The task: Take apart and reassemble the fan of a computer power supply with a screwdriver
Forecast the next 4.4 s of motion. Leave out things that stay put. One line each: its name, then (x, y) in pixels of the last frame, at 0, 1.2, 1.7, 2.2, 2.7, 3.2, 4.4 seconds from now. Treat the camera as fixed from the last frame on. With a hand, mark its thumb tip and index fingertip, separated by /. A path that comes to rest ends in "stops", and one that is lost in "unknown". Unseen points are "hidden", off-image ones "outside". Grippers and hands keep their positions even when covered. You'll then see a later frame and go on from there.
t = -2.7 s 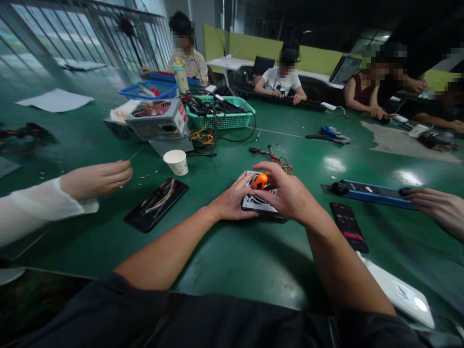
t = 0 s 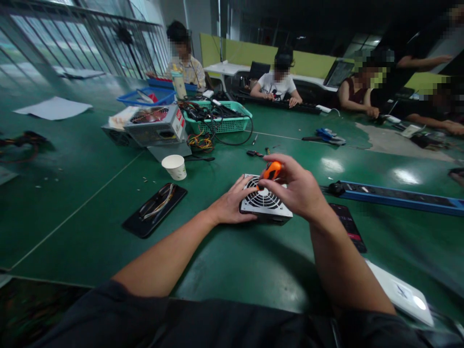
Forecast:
orange and black screwdriver: (269, 175) (326, 160) (327, 158) (331, 160) (345, 161) (327, 163) (323, 161)
left hand: (255, 220)/(261, 188) (257, 215)/(259, 173) (234, 200)/(234, 167) (150, 178)/(153, 170) (153, 191)/(157, 187) (135, 201)/(138, 200) (214, 200)/(217, 202)
right hand: (262, 183)/(263, 159) (312, 166)/(330, 134) (313, 166)/(331, 132) (316, 169)/(335, 134) (327, 169)/(346, 135) (314, 170)/(326, 141) (311, 167)/(321, 139)

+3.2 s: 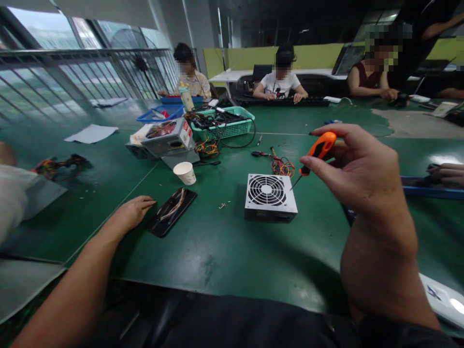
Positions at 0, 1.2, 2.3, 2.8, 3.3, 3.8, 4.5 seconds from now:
orange and black screwdriver: (315, 155) (315, 152) (297, 181) (292, 184) (294, 177) (268, 173) (260, 183)
left hand: (153, 205)/(156, 205) (221, 201)/(224, 202) (247, 178)/(251, 176) (258, 176)/(262, 174) (258, 179)/(262, 177) stops
right hand: (304, 163)/(312, 133) (304, 160)/(311, 132) (291, 191)/(289, 183) (290, 195)/(285, 187) (288, 186)/(287, 172) (261, 182)/(261, 166) (256, 192)/(250, 181)

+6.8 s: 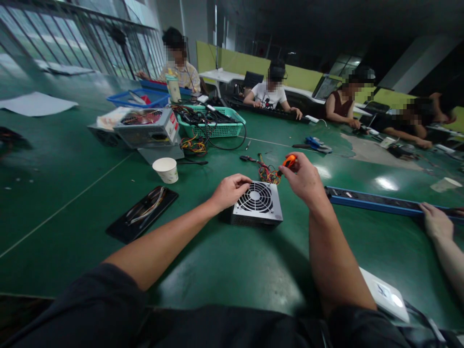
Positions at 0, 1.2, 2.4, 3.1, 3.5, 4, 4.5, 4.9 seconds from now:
orange and black screwdriver: (287, 163) (285, 165) (257, 158) (247, 159) (242, 166) (247, 161) (244, 167) (242, 166)
left hand: (250, 185)/(253, 184) (248, 181)/(249, 179) (236, 177)/(236, 176) (236, 176)/(237, 173) stops
right hand: (280, 168)/(284, 158) (279, 169)/(283, 159) (254, 161)/(257, 148) (245, 165)/(245, 149) (240, 172)/(239, 160) (252, 161)/(251, 148) (245, 169)/(245, 156) (241, 170)/(239, 158)

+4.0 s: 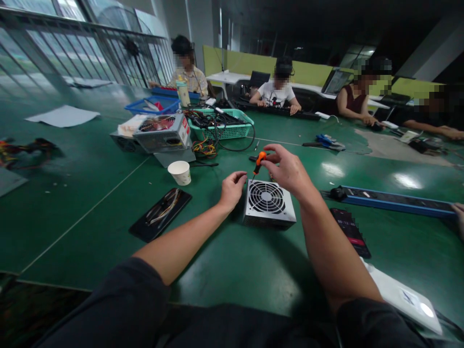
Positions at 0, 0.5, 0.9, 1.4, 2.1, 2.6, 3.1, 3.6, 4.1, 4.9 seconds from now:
orange and black screwdriver: (259, 162) (255, 168) (253, 167) (273, 151) (307, 186) (306, 187) (307, 186) (298, 194) (294, 200) (294, 200)
left hand: (246, 176)/(247, 174) (249, 178)/(252, 176) (248, 178)/(250, 175) (248, 177)/(250, 173) (270, 196)/(273, 195) (271, 197)/(273, 195) (271, 197)/(273, 195) (270, 195)/(273, 193) (276, 212)/(280, 213) (281, 225)/(277, 214)
right hand: (264, 162)/(262, 149) (257, 170)/(255, 157) (252, 171)/(249, 160) (269, 153)/(272, 144) (302, 190)/(302, 184) (301, 192)/(300, 185) (303, 191)/(301, 186) (295, 202)/(291, 197) (292, 209)/(288, 205) (292, 208)/(288, 204)

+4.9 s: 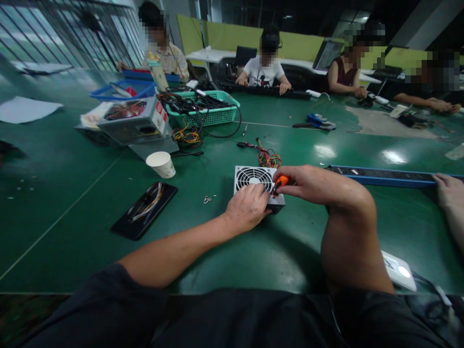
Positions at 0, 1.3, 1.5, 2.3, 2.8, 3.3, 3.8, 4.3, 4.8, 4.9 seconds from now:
orange and black screwdriver: (280, 183) (289, 151) (280, 141) (264, 152) (259, 157) (243, 160) (241, 160) (241, 164) stops
left hand: (270, 209)/(266, 199) (242, 184)/(243, 179) (237, 188)/(240, 185) (238, 187)/(238, 183) (238, 187)/(241, 184) (239, 192)/(241, 192) (240, 196)/(241, 195) stops
right hand: (278, 191)/(274, 188) (281, 157)/(285, 136) (270, 146)/(274, 128) (257, 160)/(259, 140) (254, 165)/(254, 144) (244, 167)/(237, 140) (242, 168)/(235, 145) (243, 169)/(231, 146) (239, 170)/(232, 147) (239, 171)/(231, 146)

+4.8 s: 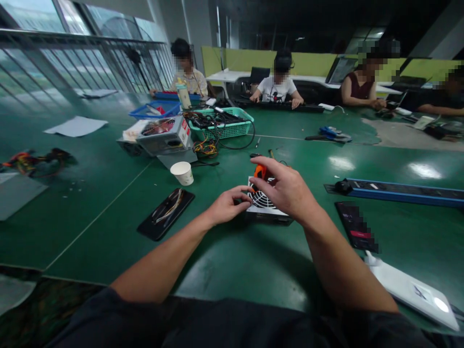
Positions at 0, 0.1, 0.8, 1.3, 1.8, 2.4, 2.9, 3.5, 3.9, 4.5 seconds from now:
left hand: (252, 204)/(255, 206) (252, 204)/(254, 206) (252, 205)/(252, 206) (252, 205)/(253, 206) (251, 205)/(253, 206) (251, 206)/(253, 207) (250, 207)/(252, 204) (246, 212)/(253, 205) (240, 202)/(245, 197) (228, 210)/(228, 202)
right hand: (254, 181)/(249, 160) (254, 182)/(248, 160) (253, 183)/(244, 164) (254, 183)/(244, 163) (254, 182)/(248, 163) (252, 183)/(246, 163) (248, 186)/(243, 167) (256, 184)/(250, 169) (253, 185)/(248, 172) (258, 184)/(249, 163)

